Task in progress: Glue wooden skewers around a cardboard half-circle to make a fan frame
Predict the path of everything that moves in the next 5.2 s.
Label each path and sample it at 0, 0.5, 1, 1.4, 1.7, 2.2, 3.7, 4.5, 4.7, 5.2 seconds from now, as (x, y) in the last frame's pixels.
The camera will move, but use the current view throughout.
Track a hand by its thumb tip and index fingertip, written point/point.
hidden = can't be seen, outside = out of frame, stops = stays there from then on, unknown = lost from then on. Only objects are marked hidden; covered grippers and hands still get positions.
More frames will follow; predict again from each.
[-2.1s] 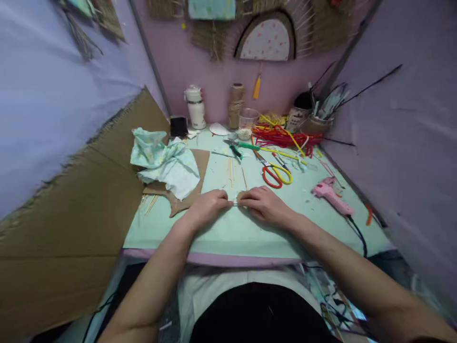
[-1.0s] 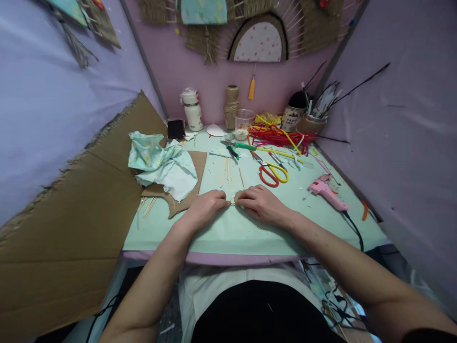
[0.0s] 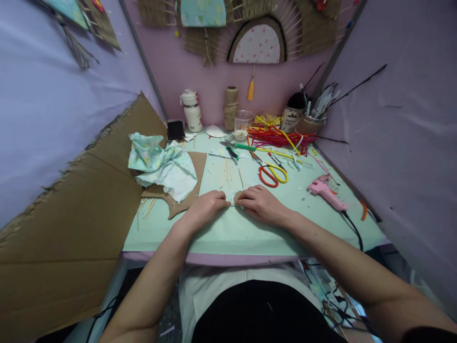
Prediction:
left hand: (228, 204)/(226, 208) (228, 204)/(226, 207) (227, 204)/(226, 208) (227, 204)/(227, 206) (226, 205)/(229, 202) (209, 187)/(215, 187) (226, 202)/(226, 204) stops
right hand: (246, 206)/(236, 206) (246, 206)/(235, 206) (246, 206)/(235, 206) (246, 206)/(235, 206) (248, 202)/(236, 200) (261, 185)/(254, 185) (243, 205)/(236, 206) stops

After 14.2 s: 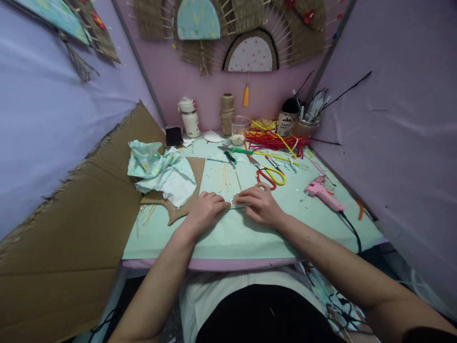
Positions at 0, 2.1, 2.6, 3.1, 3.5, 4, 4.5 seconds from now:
pink hot glue gun: (324, 195) (324, 195) (323, 191) (323, 191) (306, 197) (291, 206) (289, 205)
thin wooden skewer: hidden hidden hidden hidden (222, 178) (241, 197) (265, 220)
left hand: (226, 207)/(231, 207) (217, 183)/(215, 180) unknown
right hand: (246, 204)/(237, 203) (283, 186)/(277, 183) (321, 196)/(324, 192) (317, 193)/(320, 192) (310, 200)/(298, 207) (293, 209)/(287, 220) (290, 206)/(286, 220)

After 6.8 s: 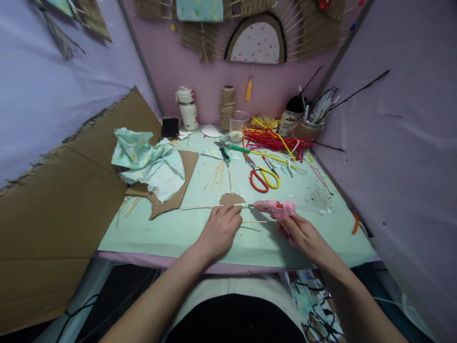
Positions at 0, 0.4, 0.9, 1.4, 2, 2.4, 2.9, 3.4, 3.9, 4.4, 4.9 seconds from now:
pink hot glue gun: (279, 212) (279, 211) (299, 204) (322, 204) (323, 208) stops
thin wooden skewer: (248, 222) (249, 221) (248, 222) (252, 220) (256, 215) (254, 207) stops
left hand: (234, 221)/(239, 224) (234, 221)/(239, 224) (234, 220)/(238, 224) (241, 217)/(242, 221) (245, 212)/(247, 214) (237, 209)/(241, 206) stops
right hand: (279, 213)/(281, 230) (278, 213)/(280, 229) (297, 208)/(295, 218) (311, 206)/(318, 199) (264, 213)/(259, 213) (263, 205)/(257, 205) (260, 204)/(254, 206) (260, 204)/(254, 206) (261, 204)/(252, 205) (258, 205)/(252, 205) (257, 206)/(250, 205)

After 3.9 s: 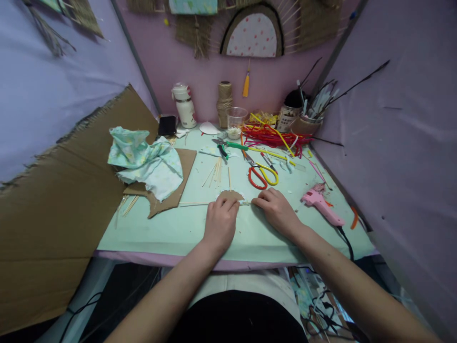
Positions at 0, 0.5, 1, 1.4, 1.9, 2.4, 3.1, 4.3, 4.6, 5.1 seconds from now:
left hand: (233, 208)/(240, 203) (234, 208)/(240, 203) (235, 208)/(240, 203) (235, 208)/(240, 203) (235, 207)/(240, 204) (235, 208)/(240, 204) (235, 207)/(240, 204) (200, 203)/(200, 193) (226, 205)/(237, 201) (234, 206)/(244, 198)

